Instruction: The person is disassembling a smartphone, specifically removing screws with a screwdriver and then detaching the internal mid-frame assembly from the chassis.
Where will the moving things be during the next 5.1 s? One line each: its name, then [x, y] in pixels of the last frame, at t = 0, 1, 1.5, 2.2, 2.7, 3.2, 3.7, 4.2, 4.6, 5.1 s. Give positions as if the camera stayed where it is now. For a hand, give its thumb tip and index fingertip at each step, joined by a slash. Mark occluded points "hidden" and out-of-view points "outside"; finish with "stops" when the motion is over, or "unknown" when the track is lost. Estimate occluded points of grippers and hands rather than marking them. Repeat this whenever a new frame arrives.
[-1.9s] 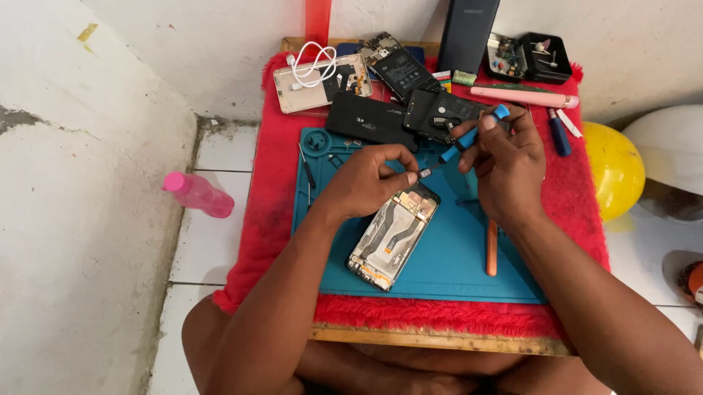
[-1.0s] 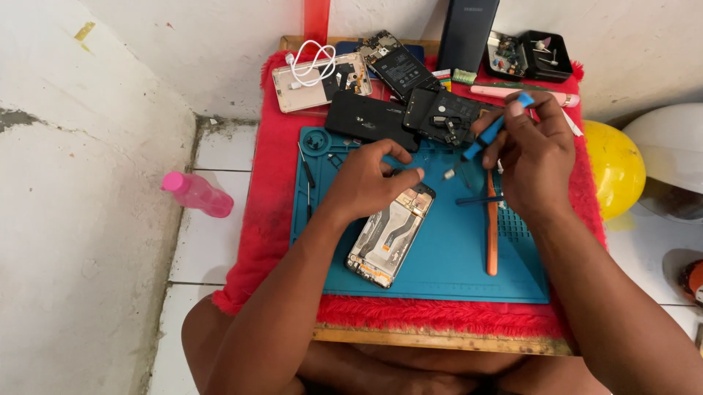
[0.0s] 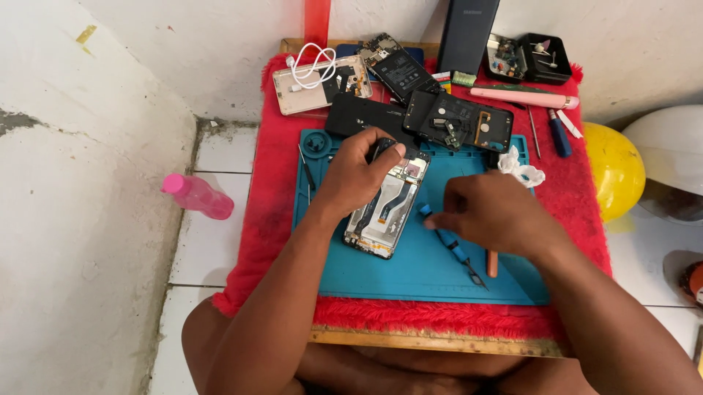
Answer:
opened smartphone chassis with exposed flex cables: [386, 203] [405, 180] [428, 199] [420, 207] stops
blue precision screwdriver: [448, 239] [490, 180] [495, 146] [475, 152] [474, 154] [465, 163] [472, 158] [482, 145] [487, 139] [486, 145]
left hand: [399, 144]/[399, 158] [371, 143]/[387, 133] [397, 174]/[419, 149] [398, 181]/[413, 147] [398, 179]/[414, 148] [399, 178]/[413, 147] [400, 180]/[415, 147] [395, 182]/[419, 163] stops
right hand: [437, 224]/[454, 218] [491, 184]/[495, 199] [513, 146]/[504, 134] [486, 147]/[473, 140] [486, 149]/[474, 141] [455, 164]/[472, 155] [462, 155]/[485, 153] [472, 145]/[494, 137] [485, 136]/[513, 143] [484, 140]/[499, 133]

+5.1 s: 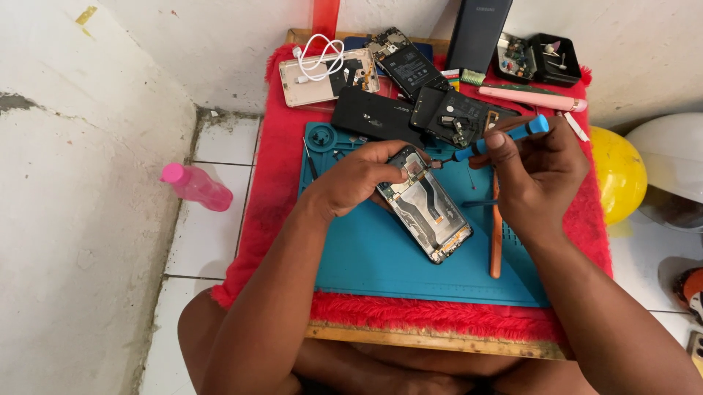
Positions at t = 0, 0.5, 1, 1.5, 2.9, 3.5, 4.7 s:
blue precision screwdriver: [494, 142] [491, 146] [487, 150] [467, 161] stops
left hand: [399, 178]/[426, 159] [399, 179]/[425, 162] [398, 180]/[423, 160] [402, 177]/[416, 147] [404, 179]/[413, 152] stops
right hand: [492, 136]/[508, 129] [487, 141]/[508, 140] [477, 151]/[497, 137] [462, 165]/[496, 131] [471, 159]/[488, 121] [467, 161]/[490, 129] [478, 160]/[482, 131]

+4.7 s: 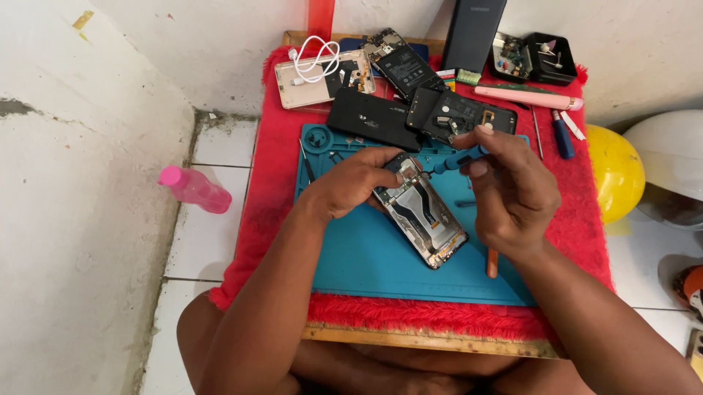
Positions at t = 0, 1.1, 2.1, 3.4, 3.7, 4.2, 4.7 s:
blue precision screwdriver: [459, 159] [463, 159] [463, 168] [485, 143] [493, 138] [487, 141] [501, 140]
left hand: [402, 180]/[411, 153] [398, 184]/[414, 162] [401, 181]/[414, 158] [414, 184]/[422, 153] stops
right hand: [473, 159]/[477, 130] [470, 170]/[480, 130] [464, 165]/[468, 150] [506, 131]/[504, 125] [517, 125]/[515, 119] [508, 131]/[509, 122] [530, 132]/[532, 118]

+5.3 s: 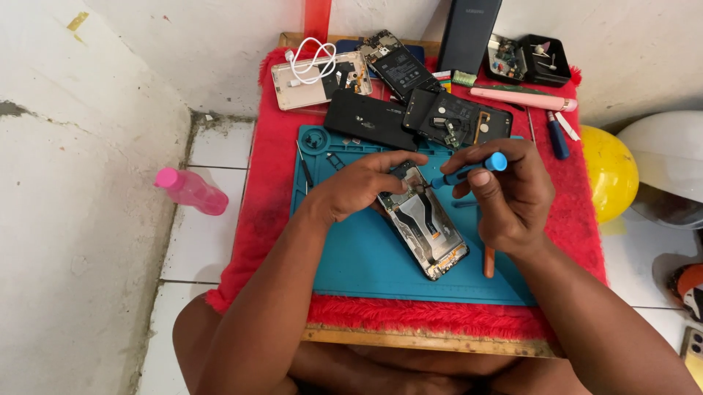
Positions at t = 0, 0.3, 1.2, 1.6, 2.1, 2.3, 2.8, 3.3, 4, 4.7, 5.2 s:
blue precision screwdriver: [466, 172] [462, 179] [462, 174] [452, 182] [451, 183] [448, 177] [446, 177] [452, 177] [453, 174] [450, 177] [455, 176]
right hand: [478, 166]/[475, 155] [475, 173]/[469, 164] [473, 170]/[466, 160] [451, 188]/[476, 144] [440, 193]/[468, 173] [430, 200]/[465, 165] [443, 189]/[460, 160] [465, 180]/[471, 155] [458, 181]/[465, 144] [441, 196]/[468, 152] [443, 194]/[473, 150]

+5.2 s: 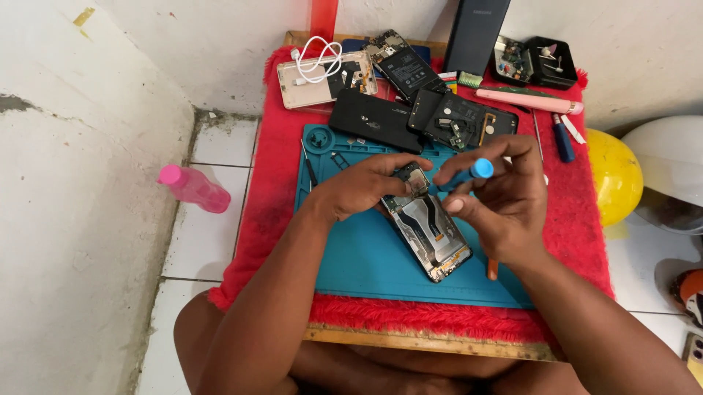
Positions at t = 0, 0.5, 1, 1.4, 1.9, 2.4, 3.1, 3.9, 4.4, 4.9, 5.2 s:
blue precision screwdriver: [461, 178] [461, 182] [463, 184] [459, 184] [459, 177] [487, 161] [493, 153] [502, 148] [501, 151] [450, 196] [444, 199]
left hand: [406, 188]/[430, 164] [407, 190]/[429, 165] [407, 188]/[429, 164] [406, 188]/[430, 163] [405, 189]/[429, 163] [412, 193]/[433, 170] [420, 181]/[426, 175] [425, 172]/[435, 171] [421, 168]/[430, 163] [419, 180]/[426, 167] [413, 178]/[426, 168]
right hand: [449, 196]/[480, 152] [447, 200]/[477, 165] [447, 194]/[481, 162] [445, 190]/[476, 149] [451, 190]/[472, 147] [505, 156]/[526, 140] [512, 148]/[535, 134] [522, 142]/[545, 132] [525, 146]/[543, 133] [461, 198]/[471, 180] [460, 195]/[455, 185]

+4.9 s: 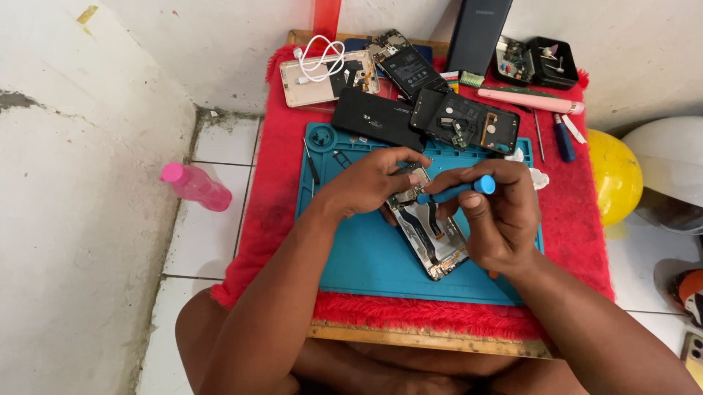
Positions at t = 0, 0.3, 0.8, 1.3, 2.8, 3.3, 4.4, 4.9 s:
blue precision screwdriver: [453, 192] [447, 195] [446, 195] [436, 204] [425, 205] [424, 201] [424, 201] [434, 200]
right hand: [464, 194]/[474, 176] [463, 191]/[458, 182] [465, 192]/[459, 184] [439, 206]/[442, 190] [418, 214]/[416, 196] [413, 214]/[430, 196] [424, 209]/[431, 195] [418, 212]/[445, 188]

